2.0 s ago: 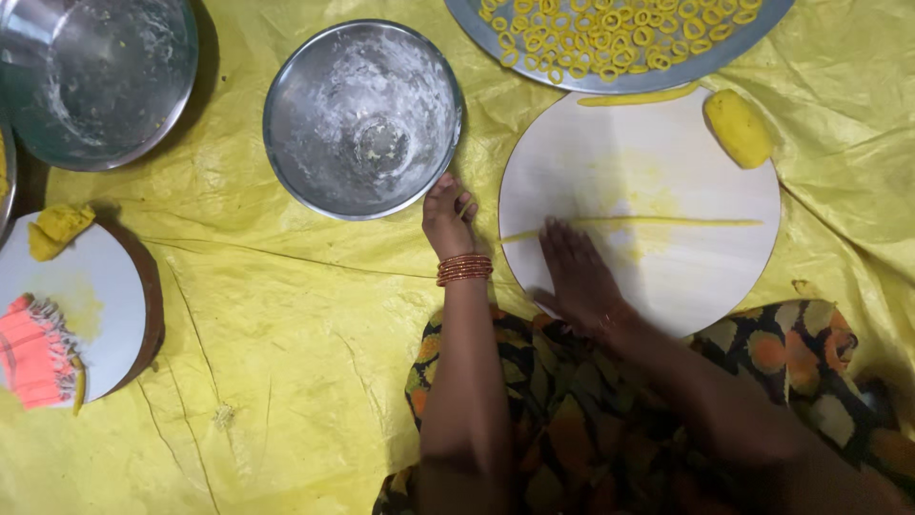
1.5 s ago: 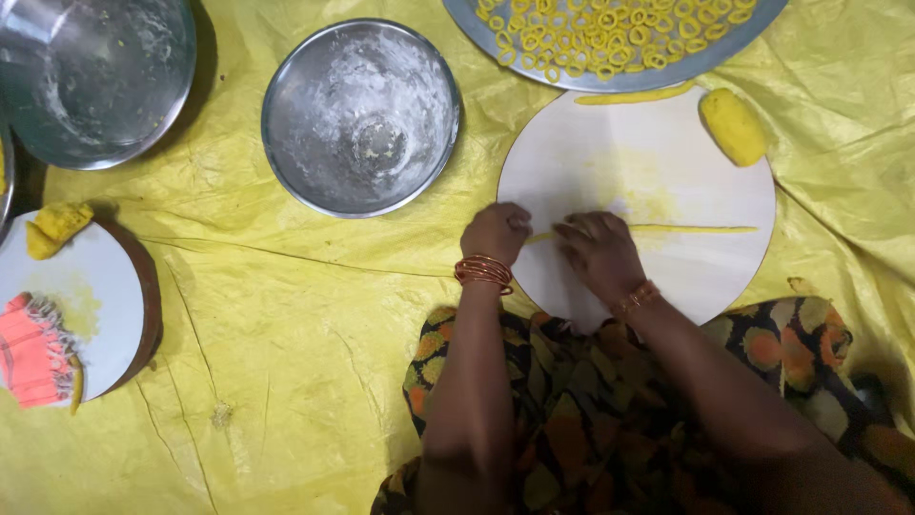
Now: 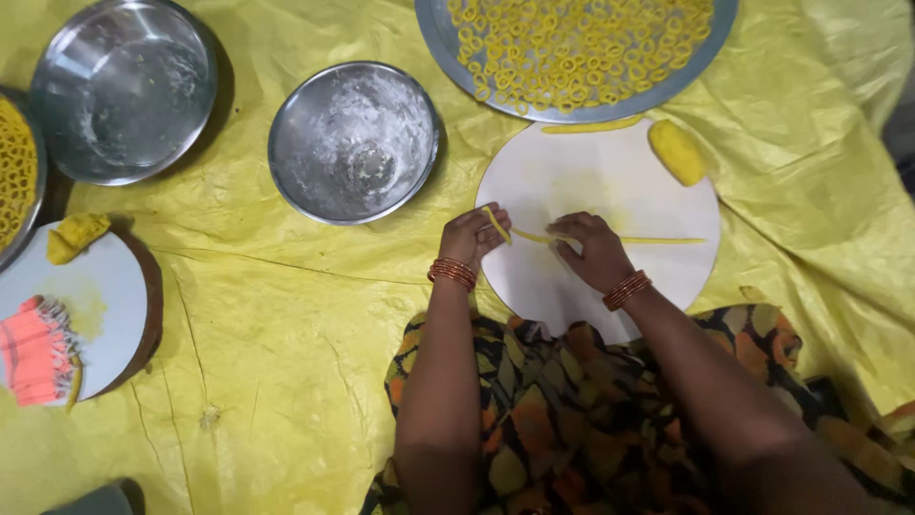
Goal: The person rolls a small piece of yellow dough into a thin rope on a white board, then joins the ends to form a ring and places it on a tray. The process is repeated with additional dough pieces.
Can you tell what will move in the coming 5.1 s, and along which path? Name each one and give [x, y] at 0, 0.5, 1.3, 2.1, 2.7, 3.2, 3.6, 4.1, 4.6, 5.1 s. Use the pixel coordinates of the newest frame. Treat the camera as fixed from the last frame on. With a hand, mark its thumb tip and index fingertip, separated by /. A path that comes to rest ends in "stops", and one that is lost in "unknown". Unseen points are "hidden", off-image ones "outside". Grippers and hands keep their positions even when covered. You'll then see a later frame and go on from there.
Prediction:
long yellow dough rope: [612, 239] [610, 247] [545, 224] stops
small yellow dough piece: [496, 225] [543, 249] [555, 322] [614, 370] [708, 257] [679, 225] [678, 217] [680, 219] [667, 237] [667, 246]
left hand: [485, 215]/[496, 206] [538, 236]/[533, 232] [566, 322]/[555, 302] [623, 378]/[610, 349] [700, 237]/[691, 222] [652, 221]/[657, 204] [657, 220]/[651, 214] [655, 223]/[647, 209] [656, 229]/[659, 218] [667, 243]/[658, 233]
right hand: [557, 247]/[551, 230] [680, 279]/[676, 255] outside [629, 375]/[621, 347] [648, 347]/[638, 319] [709, 238]/[684, 217] [710, 221]/[693, 202] [709, 215]/[702, 197] [685, 234]/[680, 222] [679, 239]/[670, 231]

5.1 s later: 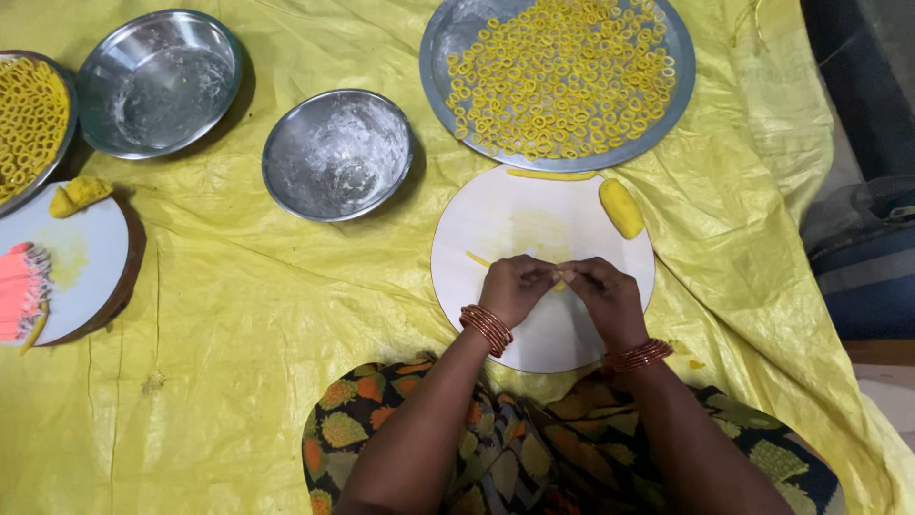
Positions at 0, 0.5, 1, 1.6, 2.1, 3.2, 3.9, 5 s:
long yellow dough rope: [478, 259] [478, 259] [478, 259] [478, 259] [478, 259] [478, 259] [527, 274] [525, 274]
small yellow dough piece: hidden hidden hidden hidden hidden hidden [609, 289] [638, 269]
left hand: [558, 278]/[554, 271] [547, 276]/[551, 276] [544, 263]/[552, 261] [548, 283]/[547, 271] [545, 279]/[548, 274] [577, 288]/[570, 277] [591, 333]/[598, 288] [602, 322]/[604, 275]
right hand: [567, 276]/[563, 270] [566, 278]/[562, 271] [568, 277]/[564, 271] [564, 279]/[561, 274] [562, 280]/[557, 274] [626, 275]/[623, 270] [606, 294]/[607, 286] [651, 260]/[641, 259]

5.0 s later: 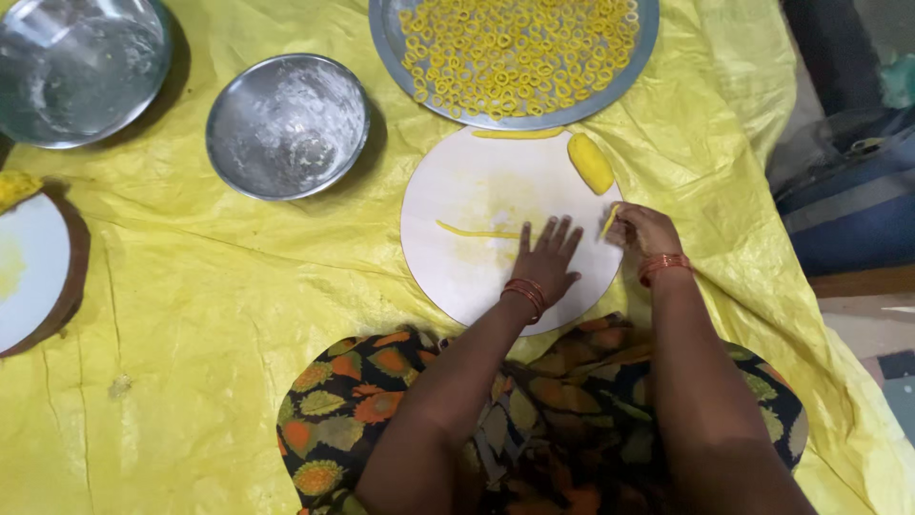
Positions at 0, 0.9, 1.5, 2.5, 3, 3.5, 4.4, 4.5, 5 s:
long yellow dough rope: [497, 235] [479, 245] stops
small yellow dough piece: [610, 219] [494, 272] hidden [501, 291] [494, 284] [487, 277] hidden hidden hidden
left hand: [577, 276]/[577, 228] [425, 213]/[391, 181] [417, 207]/[385, 177] [436, 206]/[404, 177] [438, 204]/[407, 176] [439, 206]/[407, 177] [441, 207]/[409, 178] [441, 206]/[409, 177] [449, 214]/[418, 184]
right hand: [623, 209]/[613, 209] [509, 264]/[495, 246] [463, 303]/[468, 247] [509, 340]/[508, 284] [510, 343]/[505, 287] [480, 308]/[492, 253] [464, 319]/[472, 261] [487, 341]/[482, 285] [468, 323]/[477, 270]

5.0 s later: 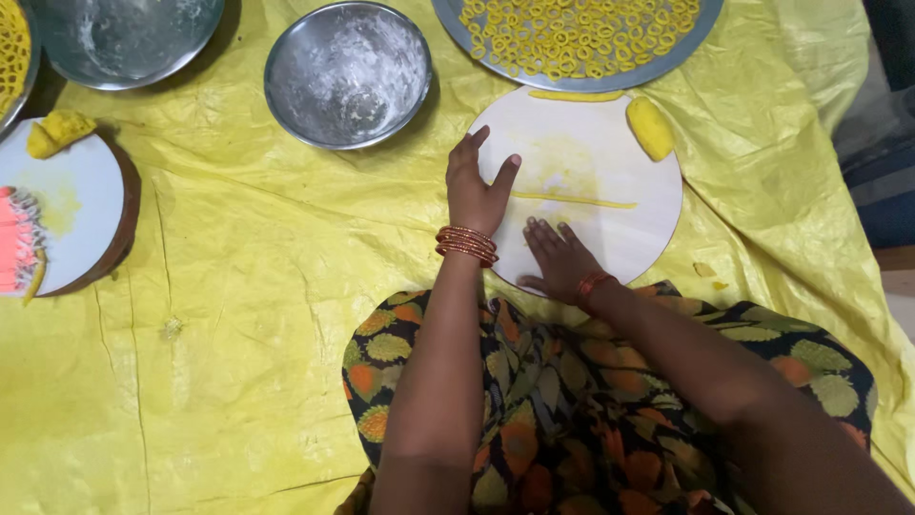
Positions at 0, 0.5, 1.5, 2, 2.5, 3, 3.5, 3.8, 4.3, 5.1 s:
small yellow dough piece: hidden [556, 256] [587, 195] [605, 187] [592, 188] [594, 189] [568, 195] [570, 186] [576, 188] [587, 185]
left hand: [518, 160]/[485, 129] [528, 181]/[520, 161] [579, 198]/[579, 182] [581, 181]/[582, 174] [592, 195]/[576, 175] [602, 197]/[590, 178] [591, 203]/[578, 176] [575, 195]/[564, 171] [589, 192]/[578, 180] [596, 187]/[582, 178]
right hand: [519, 279]/[528, 227] [595, 297]/[585, 261] [641, 188]/[630, 173] [617, 204]/[613, 188] [614, 202]/[610, 188] [613, 201]/[610, 191] [623, 201]/[621, 194] [618, 212]/[612, 212] [615, 204]/[610, 196] [614, 192]/[606, 181]

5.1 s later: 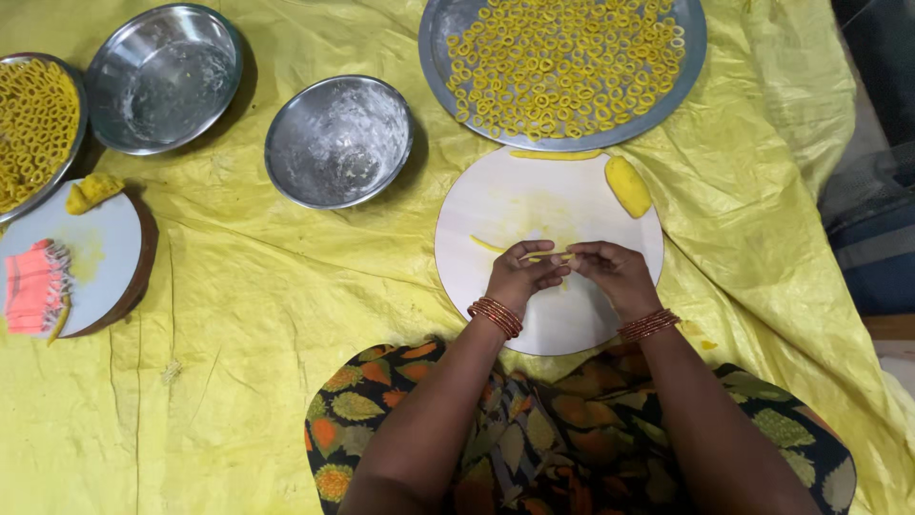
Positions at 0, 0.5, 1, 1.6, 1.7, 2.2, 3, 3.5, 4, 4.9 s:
small yellow dough piece: [550, 255] [563, 254] [575, 252] [575, 260] [574, 258] [570, 260] [564, 264] [559, 271] [565, 269] [516, 125]
left hand: [557, 257]/[549, 247] [546, 254]/[546, 245] [556, 258]/[558, 250] [553, 253]/[558, 249] [554, 254]/[557, 250] [559, 263]/[563, 256] [553, 271]/[556, 265] [553, 271]/[555, 267] [560, 273]/[559, 269] [544, 127]/[504, 109]
right hand: [578, 262]/[572, 250] [583, 263]/[582, 248] [597, 248]/[592, 234] [589, 252]/[588, 235] [588, 252]/[585, 241] [573, 264]/[573, 252] [568, 273]/[566, 256] [568, 273]/[564, 269] [572, 274]/[570, 259] [646, 222]/[643, 215]

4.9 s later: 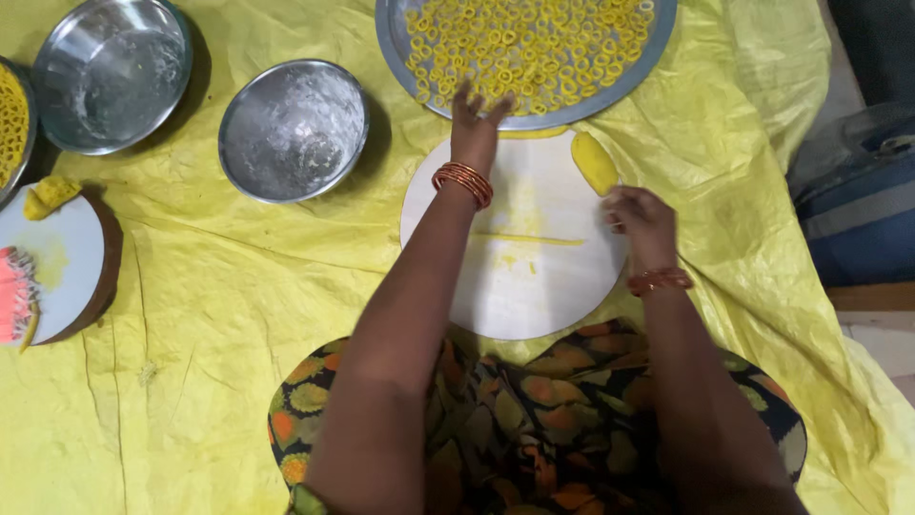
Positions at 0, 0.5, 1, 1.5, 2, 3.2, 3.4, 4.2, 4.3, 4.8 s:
long yellow dough rope: [523, 239] [513, 245] [504, 248] [493, 244] [499, 252] [504, 264] [502, 265] [501, 274] [501, 274] [497, 246]
left hand: [507, 104]/[466, 86] [459, 249]/[447, 231] [459, 265]/[443, 231] [445, 260]/[426, 224] stops
right hand: [617, 199]/[613, 192] [533, 272]/[539, 276] [569, 255]/[568, 253] [537, 277]/[566, 234] [550, 304]/[568, 254] [562, 317]/[581, 265] [542, 316]/[563, 264] [533, 335]/[552, 282] [530, 339]/[550, 286] [524, 270]/[552, 220]

